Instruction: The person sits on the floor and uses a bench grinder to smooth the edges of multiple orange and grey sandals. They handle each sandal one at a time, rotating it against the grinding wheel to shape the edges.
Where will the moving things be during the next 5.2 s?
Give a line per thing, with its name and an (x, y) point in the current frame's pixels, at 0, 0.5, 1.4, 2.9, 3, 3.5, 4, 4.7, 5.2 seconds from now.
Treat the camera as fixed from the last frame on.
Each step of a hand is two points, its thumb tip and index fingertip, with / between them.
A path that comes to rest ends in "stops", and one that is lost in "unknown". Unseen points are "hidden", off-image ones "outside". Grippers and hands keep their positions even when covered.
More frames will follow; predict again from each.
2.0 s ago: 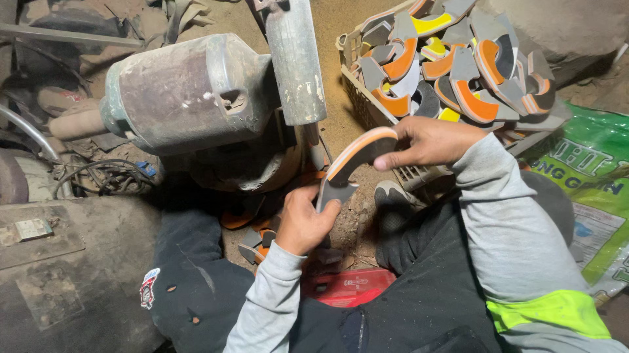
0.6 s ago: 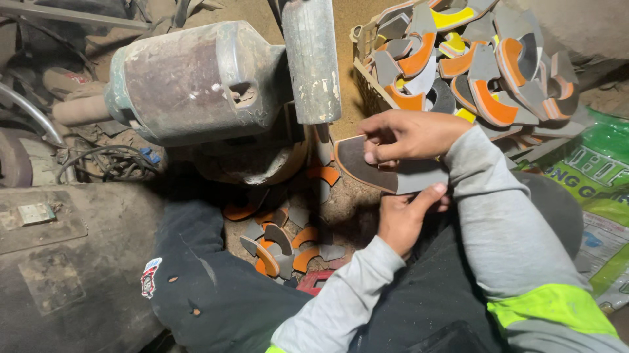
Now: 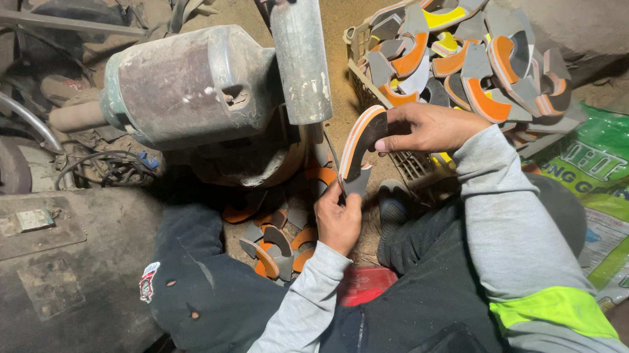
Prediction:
curved grey and orange layered sandal piece: (357, 155) (347, 143) (360, 149) (334, 140) (333, 139) (331, 133) (330, 132) (324, 141) (319, 151)
left hand: (353, 189)/(358, 174) (367, 168)/(374, 167) (397, 170)/(407, 169) (334, 170)/(330, 160) (332, 167)/(327, 157) (332, 162)/(324, 154) (328, 161)/(322, 153) (317, 170)/(314, 163) (297, 175)/(299, 179)
right hand: (381, 151)/(379, 138) (338, 115)/(350, 110) (342, 127)/(354, 116) (343, 133)/(351, 95) (343, 131)/(351, 93) (339, 124)/(350, 86) (335, 124)/(347, 87) (330, 131)/(344, 97) (328, 140)/(345, 116)

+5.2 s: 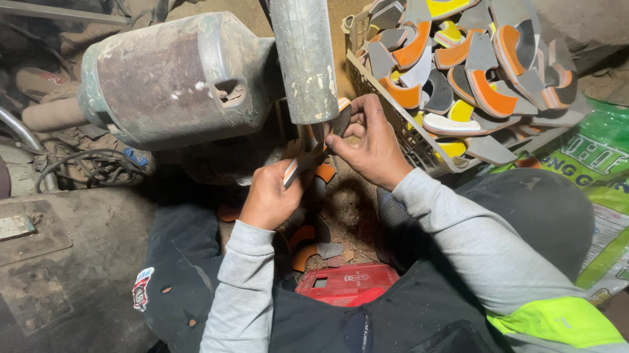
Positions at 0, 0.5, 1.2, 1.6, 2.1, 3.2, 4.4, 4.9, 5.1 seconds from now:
curved grey and orange layered sandal piece: (320, 149) (314, 155) (316, 168) (336, 148) (334, 132) (313, 170) (303, 177) (320, 151) (323, 147)
left hand: (296, 175)/(298, 179) (297, 178)/(298, 174) (301, 194)/(294, 194) (325, 178)/(320, 162) (330, 163)/(325, 156) (293, 182)/(294, 176) (277, 171)/(283, 166) (294, 155)/(302, 147) (292, 154)/(301, 143)
right hand: (329, 137)/(347, 112) (326, 147)/(343, 127) (329, 166)/(340, 148) (355, 141)/(365, 110) (344, 121)/(350, 79) (343, 153)/(343, 143) (334, 162)/(339, 162) (356, 114)/(362, 114) (350, 105)/(357, 101)

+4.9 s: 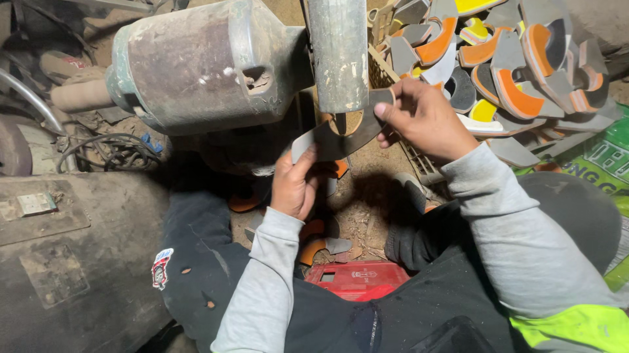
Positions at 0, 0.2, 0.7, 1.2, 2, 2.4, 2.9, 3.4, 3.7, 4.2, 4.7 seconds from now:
curved grey and orange layered sandal piece: (340, 144) (343, 140) (324, 161) (333, 159) (347, 135) (347, 136) (336, 144) (327, 158) (326, 159) (348, 136) (330, 146)
left hand: (313, 147)/(321, 139) (311, 145)/(320, 136) (292, 155)/(301, 153) (308, 171)/(310, 159) (316, 143)/(329, 135) (317, 143)/(328, 134) (306, 145)/(316, 135) (292, 151)/(303, 148) (296, 159)/(301, 153) (316, 146)/(331, 138) (299, 148)/(308, 141)
right hand: (379, 108)/(384, 108) (374, 99)/(380, 95) (358, 134)/(364, 132) (375, 144)/(376, 133) (371, 92)/(377, 103) (371, 91)/(382, 99) (365, 100)/(368, 108) (357, 131)/(363, 135) (365, 150)/(363, 151) (381, 86)/(388, 99) (362, 107)/(371, 115)

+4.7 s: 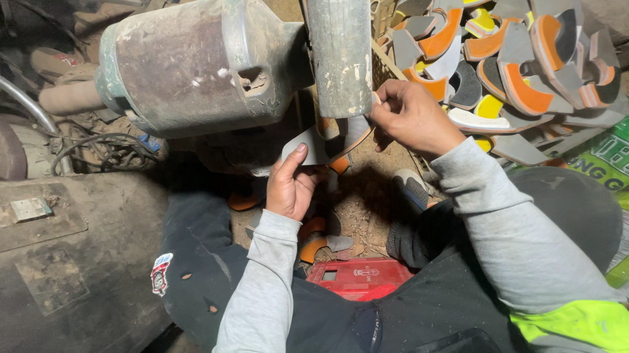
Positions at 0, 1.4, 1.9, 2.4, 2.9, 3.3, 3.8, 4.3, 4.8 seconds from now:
curved grey and orange layered sandal piece: (331, 146) (351, 136) (342, 139) (329, 155) (352, 149) (352, 143) (350, 143) (344, 146) (326, 156)
left hand: (300, 148)/(309, 141) (317, 147)/(335, 140) (311, 145)/(329, 141) (294, 155)/(308, 152) (317, 166)/(336, 159) (325, 162)/(349, 157) (332, 163)/(355, 152) (317, 163)/(338, 157) (300, 159)/(304, 157)
right hand: (365, 106)/(374, 113) (380, 90)/(395, 91) (374, 92)/(380, 95) (359, 123)/(369, 127) (390, 101)/(399, 112) (377, 81)/(387, 91) (370, 73)/(370, 77) (376, 85)/(375, 84) (362, 118)/(375, 129)

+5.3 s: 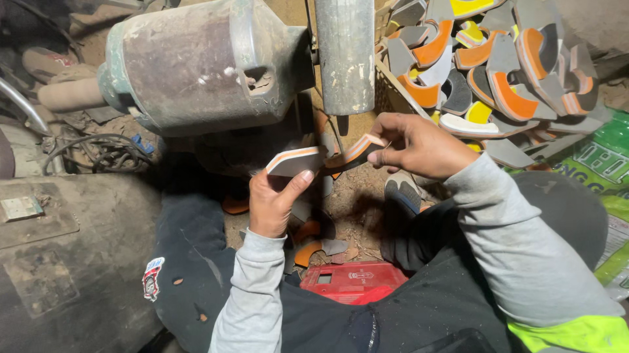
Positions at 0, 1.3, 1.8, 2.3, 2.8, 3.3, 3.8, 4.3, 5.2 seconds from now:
curved grey and orange layered sandal piece: (328, 164) (346, 137) (331, 148) (319, 167) (324, 164) (344, 139) (333, 146) (318, 166) (344, 138)
left hand: (308, 177)/(306, 161) (325, 157)/(347, 148) (305, 157)/(313, 154) (280, 158)/(289, 158) (308, 171)/(307, 158) (325, 152)/(340, 145) (309, 153)/(322, 148) (292, 162)/(297, 166) (327, 146)/(331, 131)
right hand: (371, 161)/(372, 151) (373, 78)/(384, 87) (363, 110)/(371, 113) (352, 159)/(367, 164) (372, 150)/(377, 148) (382, 86)/(392, 93) (373, 101)/(383, 111) (360, 146)/(371, 151) (382, 94)/(390, 88)

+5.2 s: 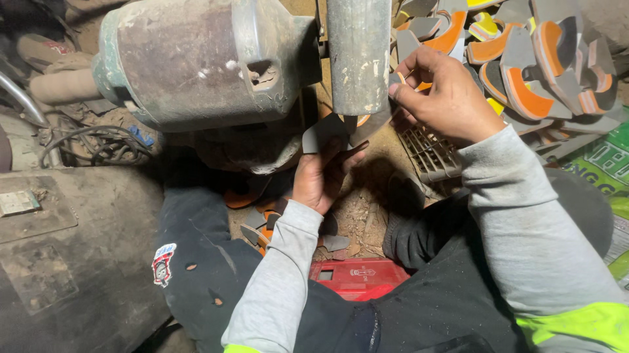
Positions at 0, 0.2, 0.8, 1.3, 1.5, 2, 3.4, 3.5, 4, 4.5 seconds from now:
curved grey and orange layered sandal piece: (351, 135) (338, 141) (328, 165) (350, 137) (353, 134) (337, 143) (326, 162) stops
left hand: (332, 143)/(336, 127) (315, 148)/(319, 133) (308, 177)/(310, 158) (328, 148)/(341, 139) (330, 147)/(344, 132) (313, 150)/(325, 143) (306, 160)/(306, 146) (308, 158)/(307, 143) (307, 154)/(316, 144) (308, 160)/(314, 146)
right hand: (392, 90)/(400, 84) (379, 101)/(389, 97) (377, 156)/(373, 146) (388, 88)/(397, 103) (394, 78)/(392, 88) (377, 96)/(380, 109) (375, 155)/(375, 151) (376, 141)/(380, 139) (365, 129)/(368, 128) (373, 143)/(382, 140)

